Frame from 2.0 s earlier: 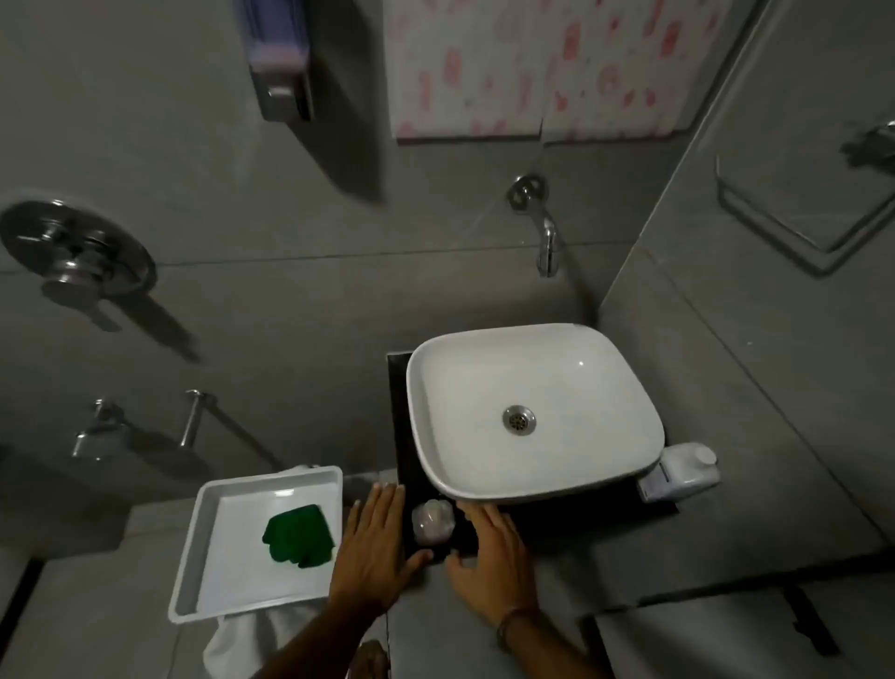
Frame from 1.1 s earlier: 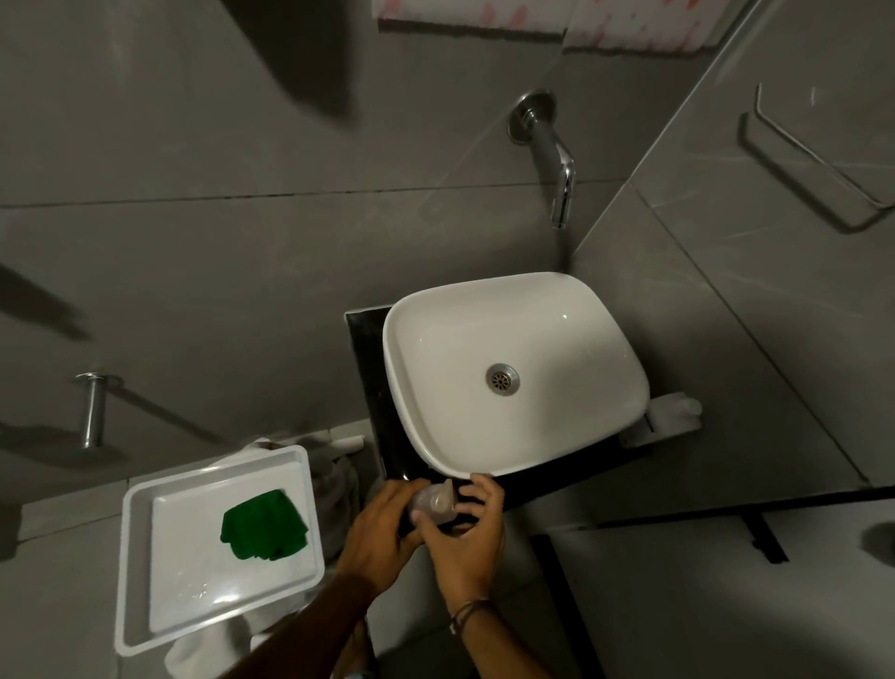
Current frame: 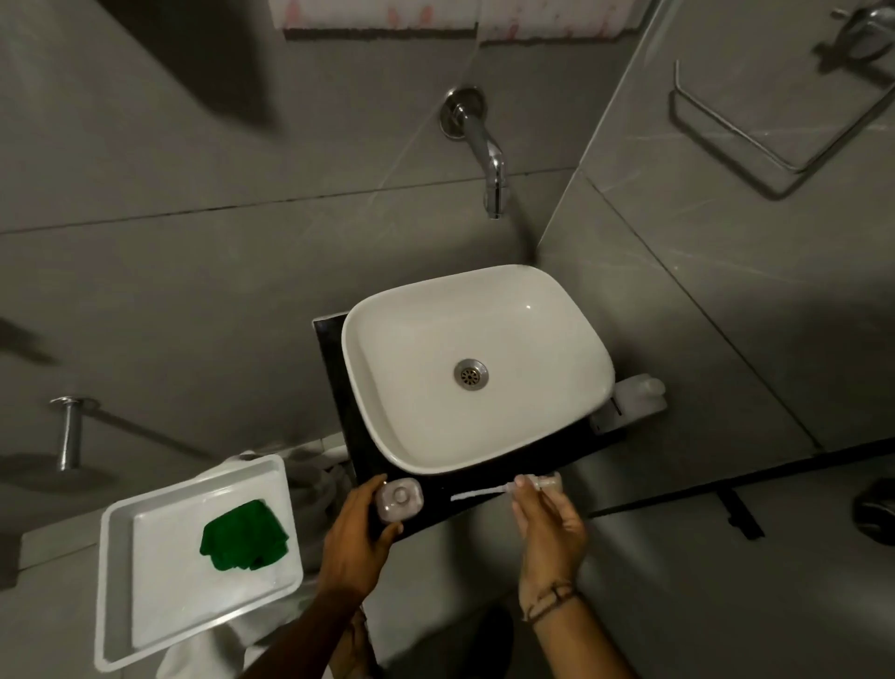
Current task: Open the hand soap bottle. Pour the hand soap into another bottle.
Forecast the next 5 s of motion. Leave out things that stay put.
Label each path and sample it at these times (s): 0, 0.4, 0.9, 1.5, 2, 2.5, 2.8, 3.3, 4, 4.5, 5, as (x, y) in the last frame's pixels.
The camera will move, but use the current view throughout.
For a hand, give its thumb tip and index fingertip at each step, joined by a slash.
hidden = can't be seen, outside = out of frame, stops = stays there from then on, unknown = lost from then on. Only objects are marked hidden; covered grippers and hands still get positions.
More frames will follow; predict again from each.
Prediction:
dispenser pump with tube: (515, 487) (480, 481) (483, 473) stops
white rectangular hand soap bottle: (629, 402) (629, 402) (629, 402) (635, 401) (652, 402) (644, 421) (651, 418) (629, 414) (626, 418) (554, 468) (542, 482)
small white screw cap: (654, 388) (654, 388) (654, 388) (658, 389) (674, 394) (696, 399) (698, 398) (699, 401) (701, 406) (618, 457) (586, 455)
left hand: (399, 523)/(383, 480) (401, 525)/(384, 482) (413, 540)/(371, 490) (658, 429)/(636, 394) (703, 422)/(643, 383) (707, 450)/(658, 397) (717, 445)/(675, 394) (672, 443)/(632, 394) (684, 453)/(642, 406) (586, 512)/(564, 446) (574, 525)/(551, 464)
right hand: (514, 487)/(528, 478) (486, 465)/(485, 483) (484, 478)/(489, 488) (651, 428)/(645, 425) (707, 413)/(710, 407) (686, 402)/(709, 367) (704, 434)/(679, 383) (681, 426)/(679, 377) (690, 421)/(674, 386) (618, 467)/(619, 456) (578, 437)/(581, 444)

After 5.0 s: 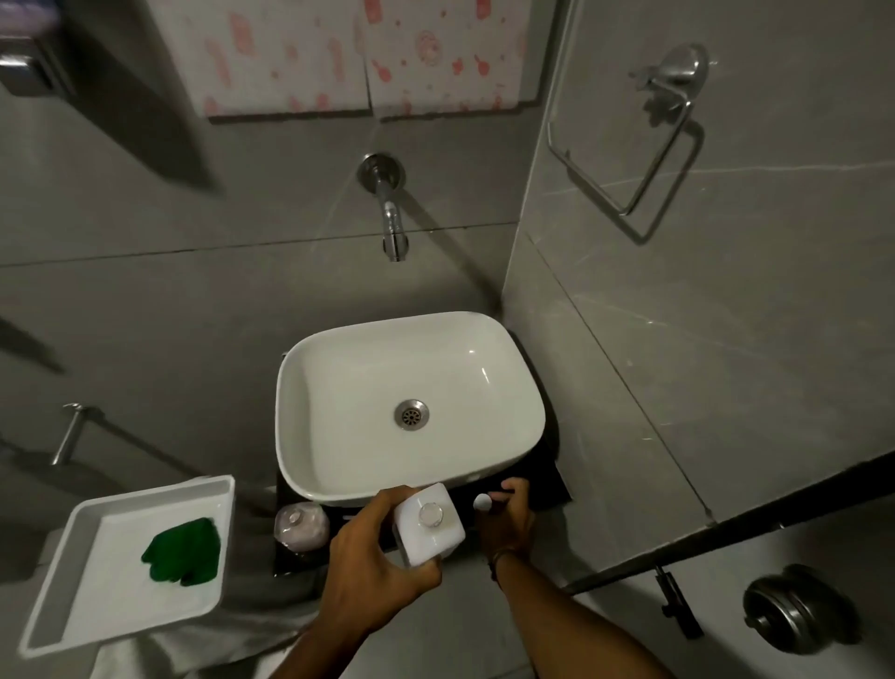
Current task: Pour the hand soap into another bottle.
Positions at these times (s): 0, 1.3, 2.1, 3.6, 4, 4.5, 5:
small clear soap dispenser bottle: (301, 528) (296, 527) (203, 484) (172, 452) (180, 448) (179, 448) (187, 444)
white rectangular hand soap bottle: (427, 525) (323, 534) (197, 442) (215, 362) (219, 357) (229, 353) (238, 345)
left hand: (430, 571)/(416, 501) (291, 577)/(277, 501) (197, 515)/(183, 449) (151, 484)/(153, 409) (162, 479)/(158, 407) (168, 476)/(154, 408) (172, 474)/(170, 404)
right hand: (469, 480)/(495, 494) (314, 544)/(373, 495) (249, 471)/(249, 391) (255, 408)/(220, 347) (259, 400)/(223, 342) (271, 400)/(229, 339) (277, 404)/(233, 337)

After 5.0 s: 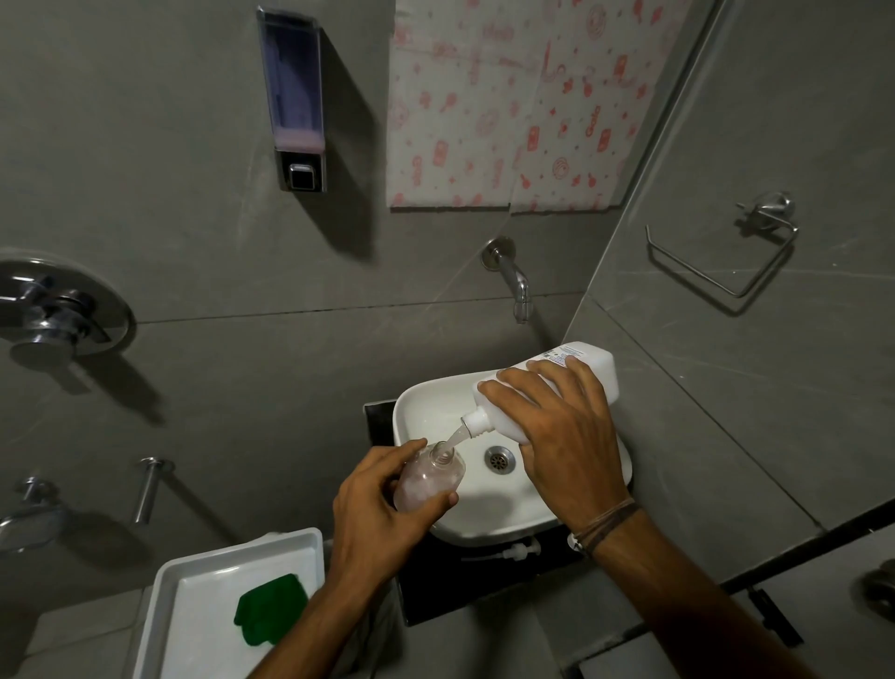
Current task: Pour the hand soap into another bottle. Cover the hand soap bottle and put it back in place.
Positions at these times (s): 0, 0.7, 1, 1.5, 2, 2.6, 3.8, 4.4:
small clear soap dispenser bottle: (429, 476) (430, 473) (430, 473) (453, 482) (511, 501) (521, 508) (393, 567) (387, 538)
dispenser pump with tube: (512, 552) (512, 552) (512, 552) (512, 552) (512, 552) (512, 552) (513, 585) (441, 458)
white rectangular hand soap bottle: (544, 389) (544, 382) (543, 383) (531, 470) (644, 516) (646, 505) (635, 509) (635, 509)
left hand: (457, 497)/(427, 440) (456, 490)/(427, 436) (457, 489)/(426, 435) (477, 506)/(452, 452) (533, 538)/(515, 486) (542, 543)/(521, 494) (417, 591)/(390, 539) (412, 552)/(380, 500)
right hand: (513, 439)/(495, 384) (520, 423)/(492, 382) (514, 419)/(493, 381) (506, 489)/(544, 437) (622, 520)/(662, 512) (626, 517)/(667, 508) (522, 563)/(526, 566) (441, 450)/(458, 416)

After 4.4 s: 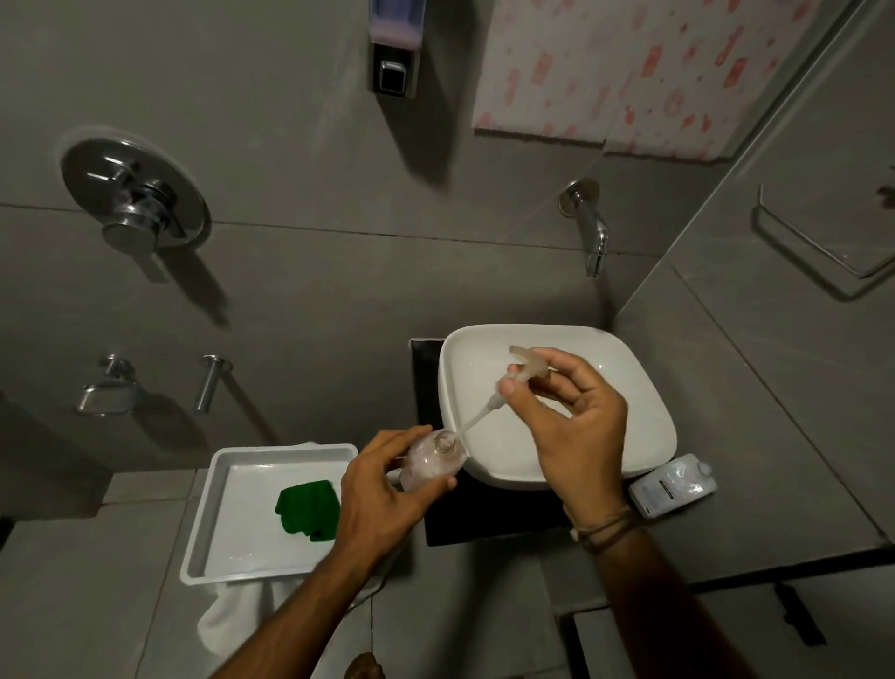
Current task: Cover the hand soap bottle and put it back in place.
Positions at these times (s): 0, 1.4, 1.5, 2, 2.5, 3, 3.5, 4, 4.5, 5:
small clear soap dispenser bottle: (432, 461) (434, 464) (434, 465) (440, 474) (458, 502) stops
dispenser pump with tube: (503, 392) (462, 446) (460, 448) (463, 462) (477, 495) (473, 500) (455, 499) stops
white rectangular hand soap bottle: (671, 486) (671, 486) (671, 486) (671, 486) (671, 486) (671, 486) (671, 486) (671, 486) (676, 482) (723, 503)
small white screw cap: (604, 503) (604, 503) (604, 503) (604, 503) (604, 503) (604, 503) (604, 503) (604, 503) (660, 487) (748, 462)
left hand: (455, 478)/(429, 425) (458, 483)/(434, 427) (459, 486)/(438, 427) (465, 494)/(449, 436) (484, 530)/(470, 471) (472, 531)/(465, 482) (474, 542)/(444, 474) (614, 537)/(611, 509) (614, 517)/(626, 499) (777, 471)/(773, 453)
right hand: (505, 384)/(528, 353) (454, 460)/(457, 396) (459, 461)/(455, 403) (456, 483)/(464, 433) (467, 529)/(474, 480) (472, 531)/(481, 500) (477, 542)/(490, 505) (651, 520)/(702, 507) (665, 495)/(697, 479) (714, 516)/(744, 480)

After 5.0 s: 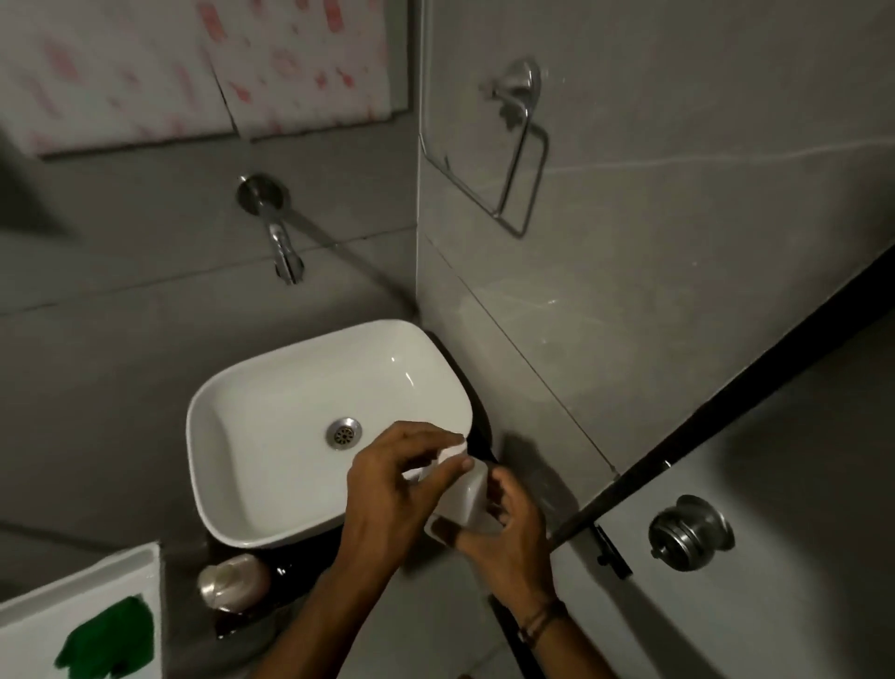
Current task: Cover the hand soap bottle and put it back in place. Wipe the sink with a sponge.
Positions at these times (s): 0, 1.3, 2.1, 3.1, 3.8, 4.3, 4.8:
white rectangular hand soap bottle: (460, 494) (433, 469) (425, 445) outside outside stops
small white screw cap: (452, 451) (414, 436) (417, 417) outside outside outside outside
left hand: (463, 457)/(459, 437) (426, 434)/(428, 412) (423, 420)/(422, 396) outside outside outside outside
right hand: (430, 524)/(468, 465) (398, 501)/(436, 436) (405, 480)/(437, 418) outside outside outside/(73, 632) (104, 655)/(77, 627)

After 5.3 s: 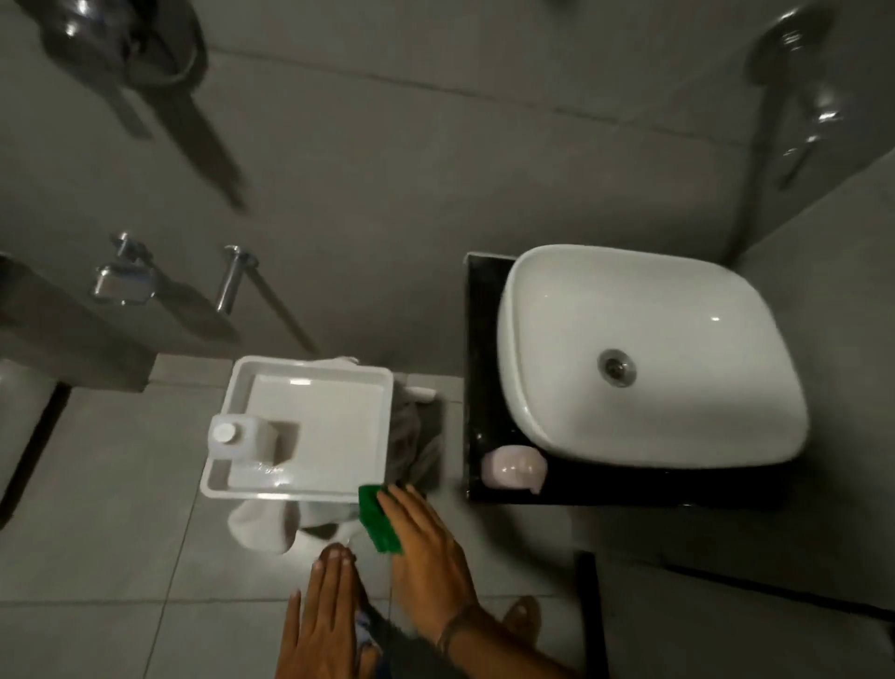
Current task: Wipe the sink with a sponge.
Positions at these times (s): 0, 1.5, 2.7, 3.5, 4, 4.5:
green sponge pad: (379, 517) (715, 469) (690, 484) (635, 485) (585, 487) (587, 498)
left hand: (379, 609)/(364, 542) (634, 551)/(598, 467) (603, 546)/(596, 465) (573, 549)/(596, 464) (563, 544)/(595, 463) (559, 552)/(595, 469)
right hand: (400, 538)/(385, 482) (765, 500)/(741, 468) (720, 528)/(702, 479) (663, 520)/(643, 481) (610, 524)/(579, 482) (613, 533)/(581, 494)

